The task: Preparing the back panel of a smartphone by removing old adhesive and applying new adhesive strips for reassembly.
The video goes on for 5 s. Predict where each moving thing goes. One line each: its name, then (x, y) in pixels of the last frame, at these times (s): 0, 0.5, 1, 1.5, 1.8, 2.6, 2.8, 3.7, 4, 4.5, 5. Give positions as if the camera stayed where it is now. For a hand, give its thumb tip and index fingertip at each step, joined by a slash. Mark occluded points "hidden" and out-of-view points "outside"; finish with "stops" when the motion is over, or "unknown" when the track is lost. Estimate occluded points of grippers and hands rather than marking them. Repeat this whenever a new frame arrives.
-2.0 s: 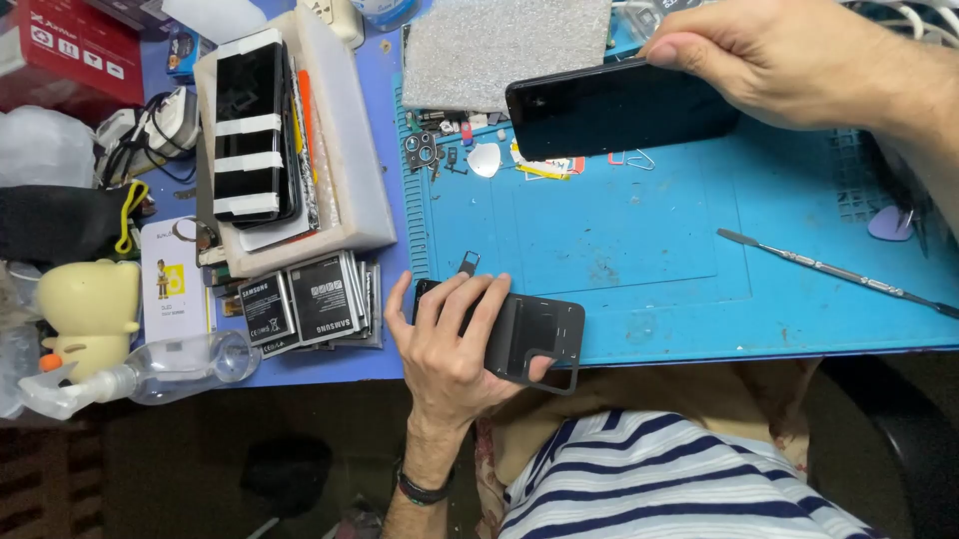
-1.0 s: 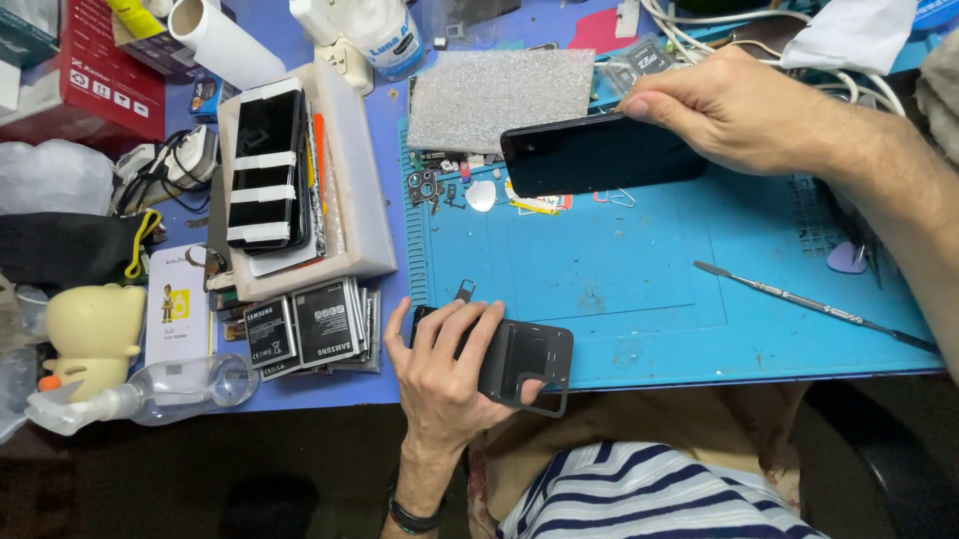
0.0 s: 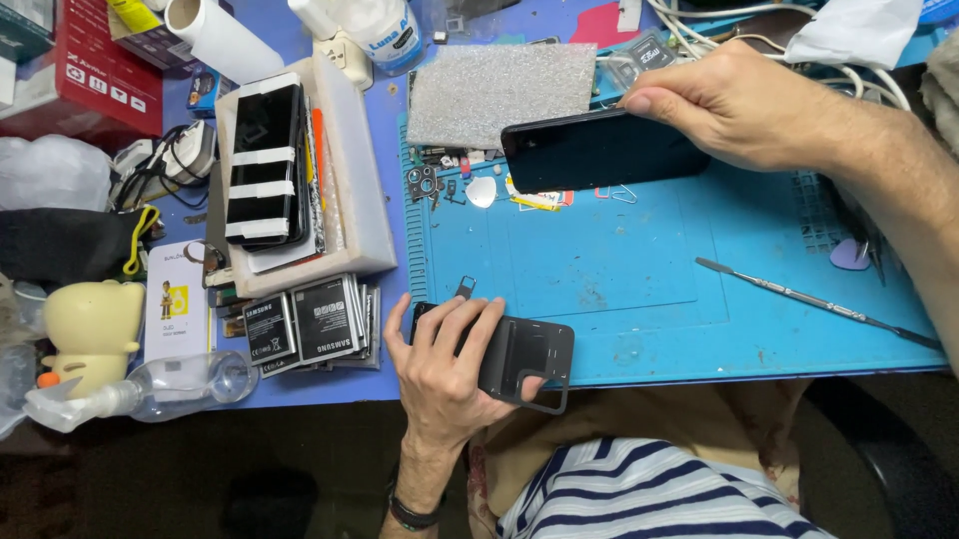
right hand: (635, 106)/(639, 117) (622, 144)/(581, 107) (624, 159)/(609, 124) (622, 152)/(596, 124) (619, 147)/(595, 124) (618, 146)/(594, 119) (619, 134)/(592, 114) (620, 135)/(589, 93) (620, 134)/(589, 118) stops

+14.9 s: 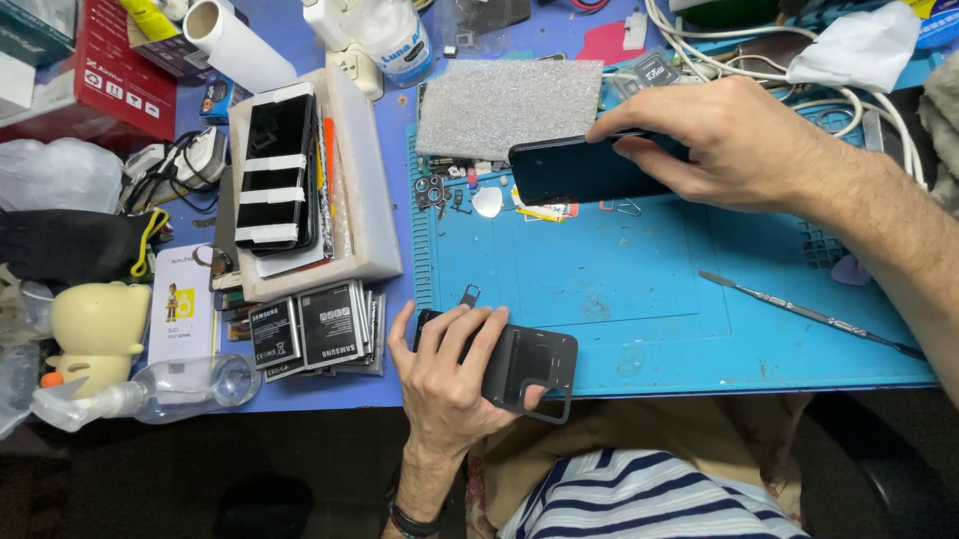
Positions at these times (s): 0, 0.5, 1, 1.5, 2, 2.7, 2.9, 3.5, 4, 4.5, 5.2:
black smartphone with exposed battery: (605, 168) (605, 167) (605, 167) (606, 167) (604, 181) (609, 231) (613, 228) stops
dark phone back panel: (498, 365) (498, 364) (499, 364) (499, 363) (498, 365) (496, 367) (495, 371) (491, 363) (585, 325) (669, 363) (400, 330)
left hand: (546, 384)/(501, 316) (545, 383)/(502, 316) (547, 386)/(503, 316) (547, 387)/(503, 316) (546, 382)/(501, 315) (548, 389)/(504, 317) (552, 401)/(503, 321) (549, 425)/(495, 317) (574, 392)/(494, 284) (540, 388)/(548, 364) (397, 383)/(414, 381)
right hand: (625, 150)/(595, 132) (626, 148)/(596, 131) (627, 150)/(598, 132) (627, 153)/(597, 132) (627, 184)/(606, 156) (640, 268)/(630, 241) (647, 263)/(629, 236) (735, 262)/(720, 228) (701, 277)/(689, 275) (782, 285)/(768, 283) (732, 264)/(718, 258)

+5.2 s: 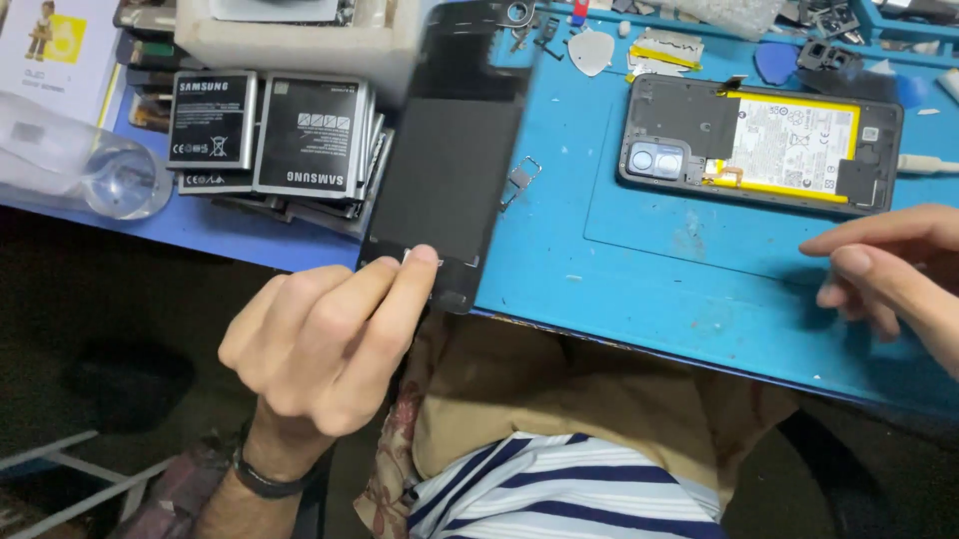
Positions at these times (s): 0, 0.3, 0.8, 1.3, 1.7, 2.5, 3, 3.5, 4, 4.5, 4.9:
black smartphone with exposed battery: (760, 145) (760, 145) (760, 145) (756, 159) (738, 157) (754, 155) stops
dark phone back panel: (447, 157) (522, 175) (572, 113) (551, 157) (513, 135) stops
small flex cable piece: (733, 84) (733, 84) (733, 84) hidden hidden hidden (708, 112) (676, 240) (660, 203) (638, 202) (632, 198)
left hand: (401, 249)/(428, 254) (479, 239)/(504, 237) (470, 215)/(512, 211) (406, 257)/(482, 190) (405, 259)/(454, 185) (419, 242)/(463, 187) (441, 242)/(456, 215) (678, 245)/(665, 236) (675, 223)/(650, 202) (657, 220)/(631, 201) (641, 206)/(627, 187)
right hand: (838, 249)/(812, 240) (852, 254)/(827, 243) (786, 298)/(758, 266) (742, 98)/(759, 82) (706, 86)/(730, 91) (750, 90)/(731, 50) (713, 118)/(707, 97) (687, 240)/(679, 199) (743, 114)/(745, 105) (736, 70)/(735, 49) (742, 42)/(748, 39)

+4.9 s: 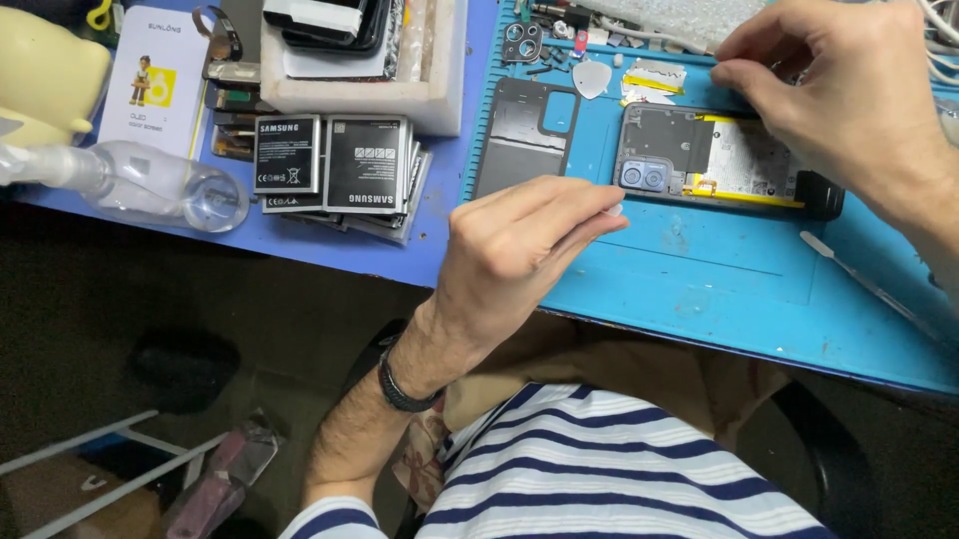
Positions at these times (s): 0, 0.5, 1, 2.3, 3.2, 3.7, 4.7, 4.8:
black smartphone with exposed battery: (728, 160) (728, 160) (728, 160) (715, 171) (733, 170) (722, 173) (723, 194) (720, 194)
dark phone back panel: (523, 168) (523, 168) (523, 168) (506, 153) (579, 117) (627, 154) stops
SIM card tray: hidden hidden hidden (536, 198) (581, 215) (609, 225) (671, 126) (654, 134)
left hand: (624, 215)/(613, 201) (588, 136)/(652, 116) (625, 80)/(630, 53) (426, 248)/(531, 162) (507, 217)/(516, 246) (578, 231)/(575, 245) (626, 116)/(645, 104) (613, 117)/(642, 109)
right hand: (721, 61)/(726, 59) (740, 71)/(727, 59) (747, 186)/(752, 103) (733, 225)/(722, 103) (734, 224)/(723, 112) (729, 226)/(718, 116) (719, 204)/(721, 159) (715, 208)/(722, 161)

